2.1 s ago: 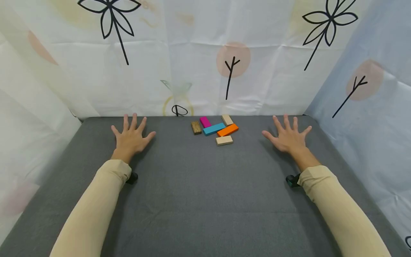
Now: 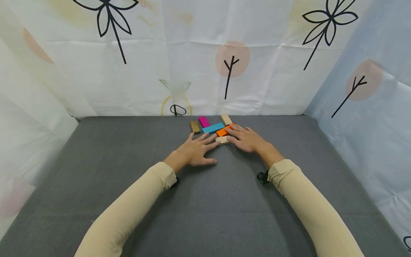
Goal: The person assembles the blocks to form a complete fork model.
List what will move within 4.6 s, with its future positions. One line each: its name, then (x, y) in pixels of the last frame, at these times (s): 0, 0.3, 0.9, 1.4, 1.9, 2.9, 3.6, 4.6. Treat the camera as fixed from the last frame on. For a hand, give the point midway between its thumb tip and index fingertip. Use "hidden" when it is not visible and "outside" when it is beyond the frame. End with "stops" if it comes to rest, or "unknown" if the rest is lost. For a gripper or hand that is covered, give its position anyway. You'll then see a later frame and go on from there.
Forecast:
light wooden block: (223, 141) (223, 140) (220, 146) (217, 152) (216, 154) (214, 157) (214, 159) (216, 162)
orange block: (226, 130) (226, 130) (227, 134) hidden hidden (229, 141) (228, 142) (220, 144)
left hand: (218, 151) (221, 151) (216, 158) (212, 164) (212, 167) (208, 158) (210, 162) (212, 171)

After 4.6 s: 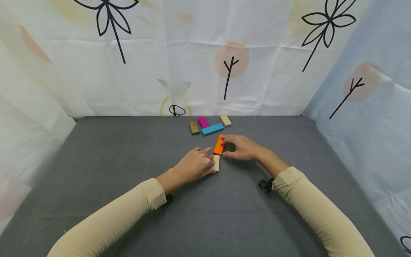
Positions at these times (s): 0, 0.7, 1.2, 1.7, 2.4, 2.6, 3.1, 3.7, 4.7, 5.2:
light wooden block: (215, 163) (216, 164) (219, 166) (219, 168) stops

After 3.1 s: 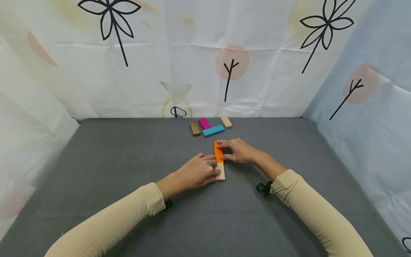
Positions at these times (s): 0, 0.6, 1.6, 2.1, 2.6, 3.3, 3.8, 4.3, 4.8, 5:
blue block: (213, 131) (213, 131) (213, 131) (213, 131) (213, 131) (214, 130) (215, 133) (217, 136) stops
left hand: (216, 179) (216, 179) (215, 178) (213, 175) (206, 143) (209, 138) (209, 140) stops
right hand: (218, 153) (218, 153) (220, 168) (222, 173) stops

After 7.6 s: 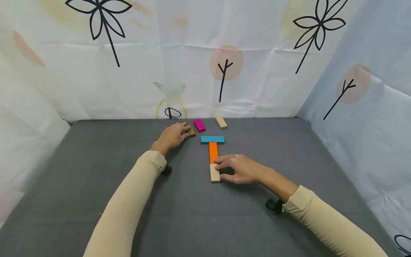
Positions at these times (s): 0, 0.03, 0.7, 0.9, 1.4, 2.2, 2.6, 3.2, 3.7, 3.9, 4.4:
brown wooden block: (190, 131) (190, 131) (192, 132) (195, 132) (198, 130) (200, 130) stops
left hand: (188, 131) (188, 131) (191, 133) (193, 133) (197, 132) (199, 132) (200, 132) (200, 132) (202, 129) (204, 126) (206, 125)

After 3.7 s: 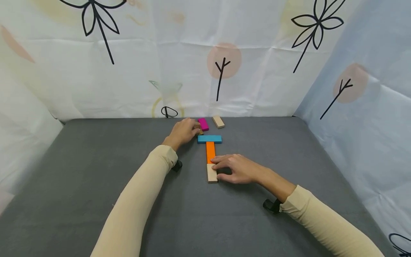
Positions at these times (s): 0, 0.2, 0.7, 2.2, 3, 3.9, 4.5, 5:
left hand: (200, 129) (201, 125) (203, 124) (208, 130) (208, 131) (211, 152) (210, 154) unknown
right hand: (214, 173) (213, 173) (213, 172) (213, 173) (213, 173) (214, 174) (214, 175) (218, 151)

